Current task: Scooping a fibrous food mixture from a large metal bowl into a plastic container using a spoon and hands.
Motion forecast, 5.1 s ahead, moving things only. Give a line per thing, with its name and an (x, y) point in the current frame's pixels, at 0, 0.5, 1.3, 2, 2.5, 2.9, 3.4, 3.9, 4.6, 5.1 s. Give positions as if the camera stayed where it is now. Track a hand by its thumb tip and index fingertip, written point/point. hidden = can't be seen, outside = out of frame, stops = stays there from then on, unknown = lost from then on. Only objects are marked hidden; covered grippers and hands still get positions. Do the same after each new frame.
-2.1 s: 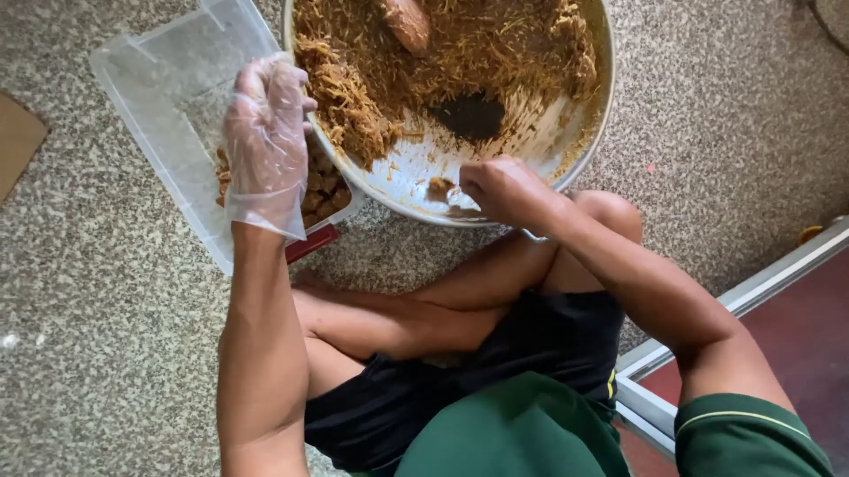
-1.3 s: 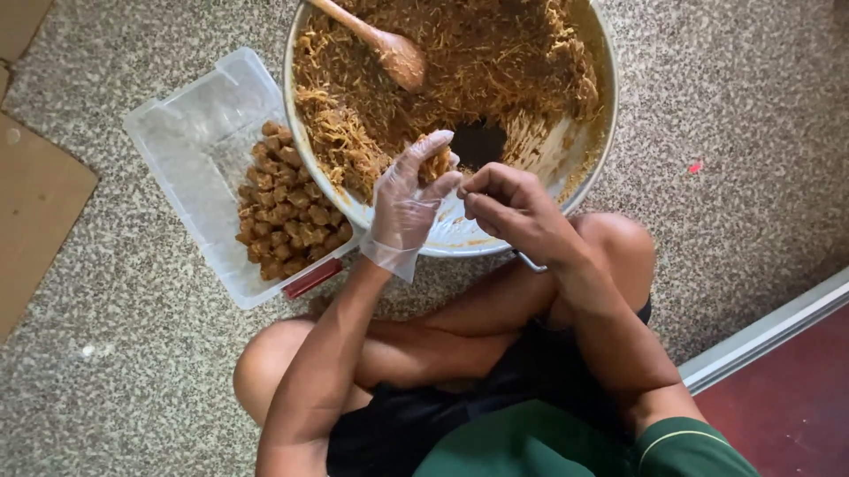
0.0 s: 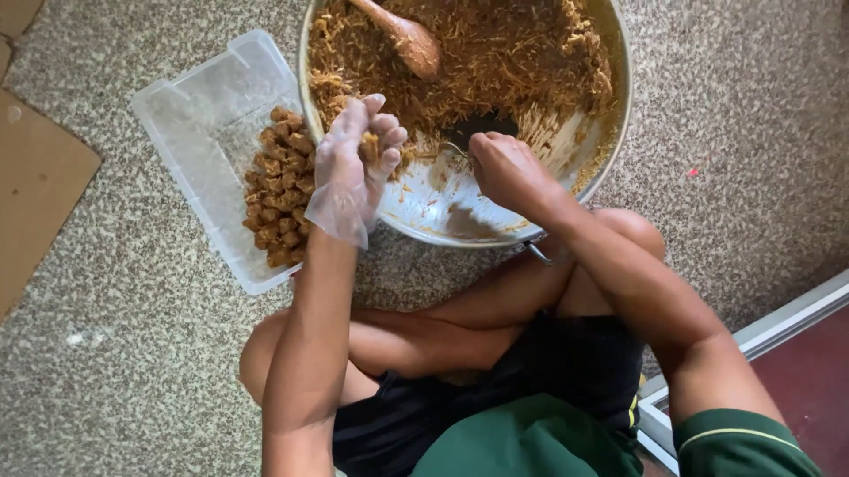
small metal spoon: (459, 151) (421, 135) (470, 179) (506, 143) (505, 140) (506, 140) (509, 138) stops
ball of brown shredded food: (370, 146) (395, 153) (432, 163) (440, 158) hidden hidden hidden hidden hidden (408, 150)
left hand: (348, 99)/(375, 101) (294, 97)/(337, 104) (472, 156)/(450, 140) (445, 129)/(430, 129) (422, 112)/(438, 169) (435, 128)/(428, 127) (440, 126)/(443, 133) (396, 103)/(422, 159) (417, 117)/(433, 135) (443, 146)/(432, 129)
right hand: (474, 163)/(480, 162) (451, 138)/(440, 134) (487, 194)/(483, 192) (526, 167)/(520, 164) (524, 164)/(517, 159) (522, 164)/(518, 159) (527, 162)/(523, 156) stops

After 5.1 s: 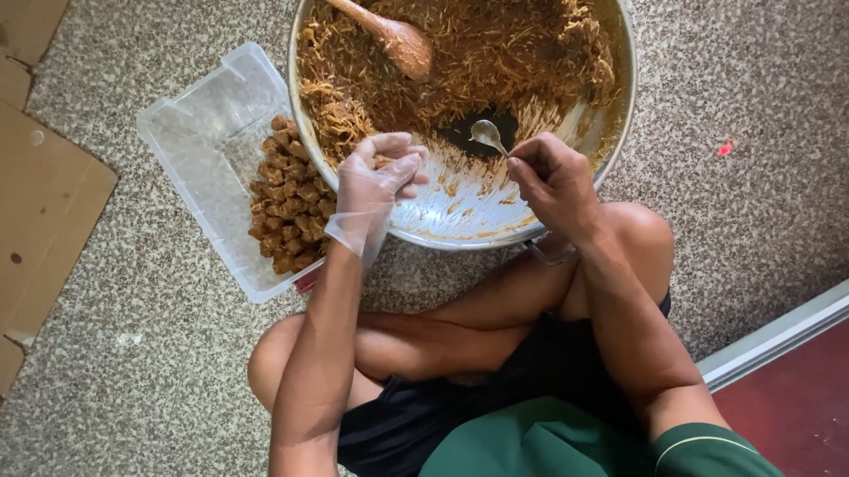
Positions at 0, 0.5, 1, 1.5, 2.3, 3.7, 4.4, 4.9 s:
small metal spoon: (495, 140) (497, 140) (498, 139) (503, 134) (496, 131) (466, 153) (506, 135) (502, 136)
ball of brown shredded food: (383, 162) (344, 160) (300, 158) (250, 155) hidden hidden hidden hidden
ball of brown shredded food: hidden hidden hidden hidden hidden (447, 142) (421, 157) (400, 169)
left hand: (418, 155)/(407, 138) (388, 128)/(409, 151) (366, 124)/(390, 136) (240, 136)/(248, 134) (185, 133)/(215, 121) (377, 153)/(375, 131) (385, 122)/(423, 166) (400, 121)/(416, 134)
right hand: (514, 160)/(512, 159) (516, 161)/(512, 159) (518, 157)/(513, 157) (523, 156)/(519, 154) (515, 153)/(521, 152) (484, 162)/(480, 162) (527, 158)/(520, 153) (524, 155)/(514, 148)

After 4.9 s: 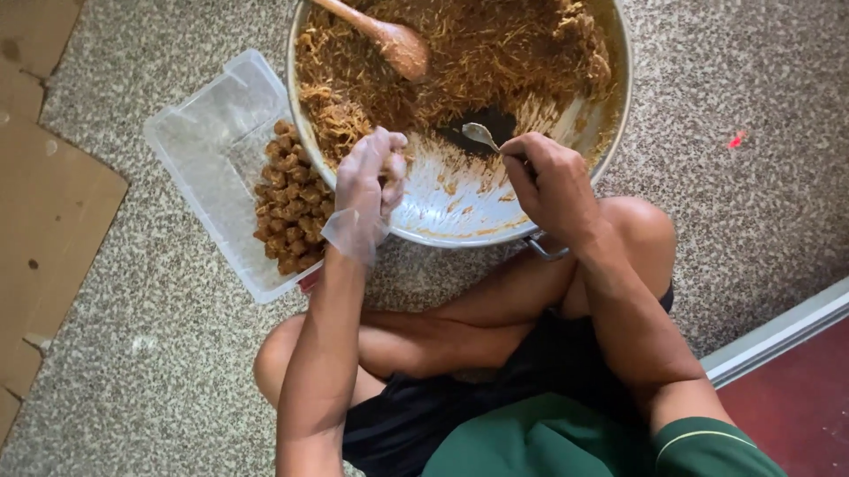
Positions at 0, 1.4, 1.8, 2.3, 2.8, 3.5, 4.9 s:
small metal spoon: (487, 139) (488, 141) (488, 141) (504, 100) (486, 126) (467, 155) (454, 176)
ball of brown shredded food: (386, 175) (368, 182) hidden hidden hidden hidden hidden
ball of brown shredded food: hidden hidden hidden hidden hidden (450, 153) (431, 159)
left hand: (383, 127)/(401, 140) (375, 133)/(383, 133) (255, 121)/(270, 138) (240, 139)/(243, 131) (269, 146)/(250, 130) (323, 152)/(314, 129) (449, 177)/(405, 118)
right hand: (509, 158)/(499, 151) (509, 156)/(501, 151) (510, 159)/(501, 155) (523, 116)/(526, 117) (518, 100)/(512, 94) (485, 157)/(479, 161) (470, 194)/(462, 188)

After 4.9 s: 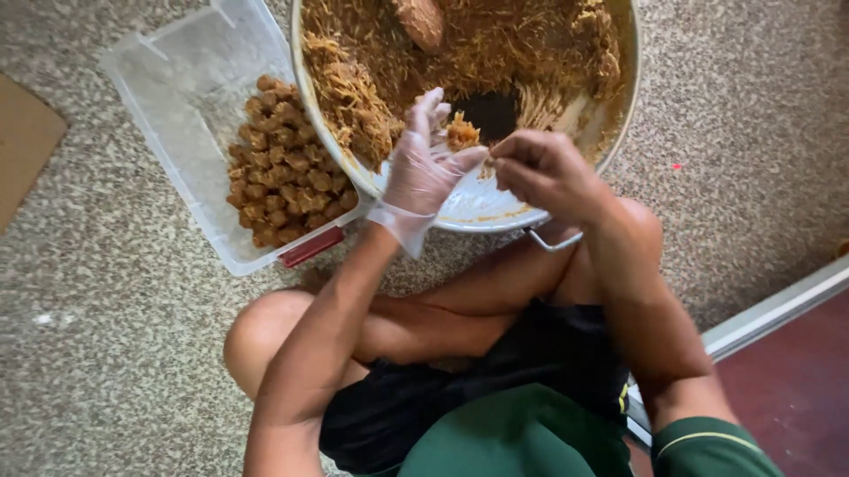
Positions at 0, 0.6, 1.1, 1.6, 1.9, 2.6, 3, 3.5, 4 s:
small metal spoon: (483, 154) (503, 134) (520, 126) (526, 122) (528, 122) (486, 156) (513, 139) (519, 132) (517, 131)
ball of brown shredded food: (462, 133) (407, 104) (405, 109) (403, 113) (402, 116) hidden hidden hidden hidden
left hand: (489, 152)/(440, 85) (417, 98)/(432, 92) (393, 81)/(429, 137) (405, 83)/(428, 122) (437, 108)/(421, 97) (444, 133)/(464, 101) (422, 88)/(441, 127) (429, 121)/(430, 81) (261, 122)/(235, 91)
right hand: (498, 173)/(490, 167) (525, 161)/(514, 151) (538, 154)/(528, 144) (543, 152)/(533, 144) (547, 150)/(535, 144) (512, 179)/(497, 170) (533, 166)/(524, 150) stops

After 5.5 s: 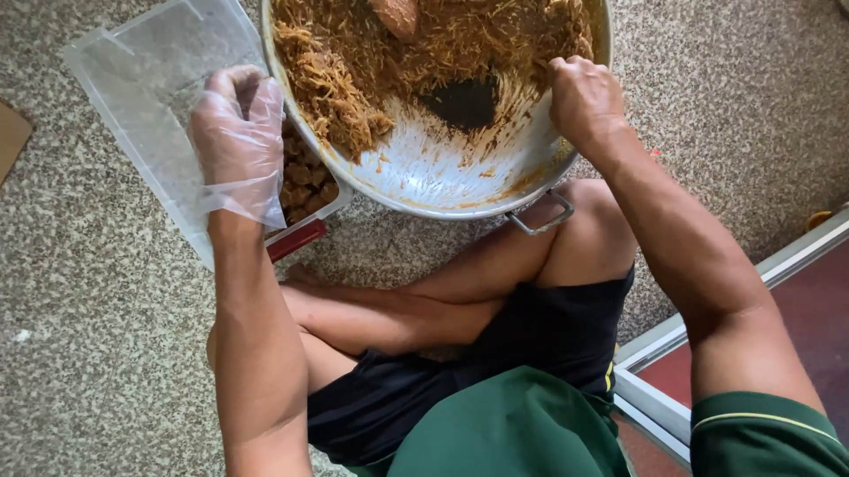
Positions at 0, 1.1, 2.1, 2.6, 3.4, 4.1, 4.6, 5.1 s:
small metal spoon: hidden (509, 111) (485, 121) (499, 116) stops
ball of brown shredded food: hidden (491, 111) (425, 121) (373, 130) (370, 116) (237, 104) hidden hidden
left hand: (274, 88)/(262, 71) (356, 106)/(352, 84) (381, 85)/(386, 66) (385, 77)/(396, 91) (375, 85)/(389, 99) (205, 50)/(260, 68) (270, 117)/(254, 115) (248, 97)/(251, 99)
right hand: (561, 88)/(562, 78) (534, 114)/(522, 126) (497, 155)/(495, 148) (514, 144)/(507, 133) (522, 141)/(514, 132) (518, 144)/(521, 133) (514, 143)/(516, 135) (512, 143)/(514, 133)

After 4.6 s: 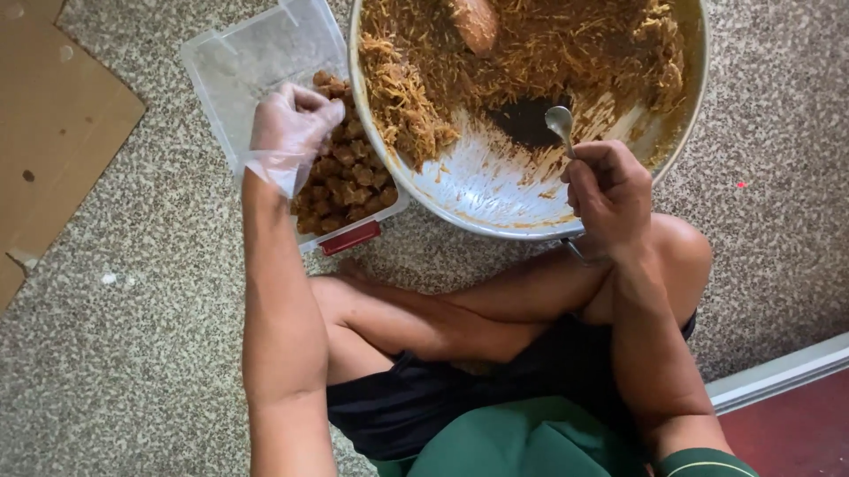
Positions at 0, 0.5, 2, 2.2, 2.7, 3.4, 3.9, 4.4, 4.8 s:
small metal spoon: (565, 134) (564, 133) (584, 128) (581, 130) (574, 132) (560, 130) (516, 157) (551, 144) (552, 144)
ball of brown shredded food: hidden hidden (565, 120) (564, 121) (560, 122) (543, 121) (500, 129) hidden hidden
left hand: (340, 115)/(326, 111) (324, 94)/(326, 96) (338, 94)/(329, 77) (346, 96)/(334, 79) (349, 97)/(343, 79) (351, 79)/(341, 63) (520, 140)/(497, 86) (463, 109)/(466, 79) (460, 87)/(461, 100)
right hand: (571, 165)/(574, 157) (570, 165)/(573, 154) (612, 134)/(602, 141) (646, 109)/(651, 95) (595, 143)/(587, 147) (574, 141)/(570, 143) (528, 182)/(522, 174) (569, 172)/(558, 162) (570, 173)/(558, 163)

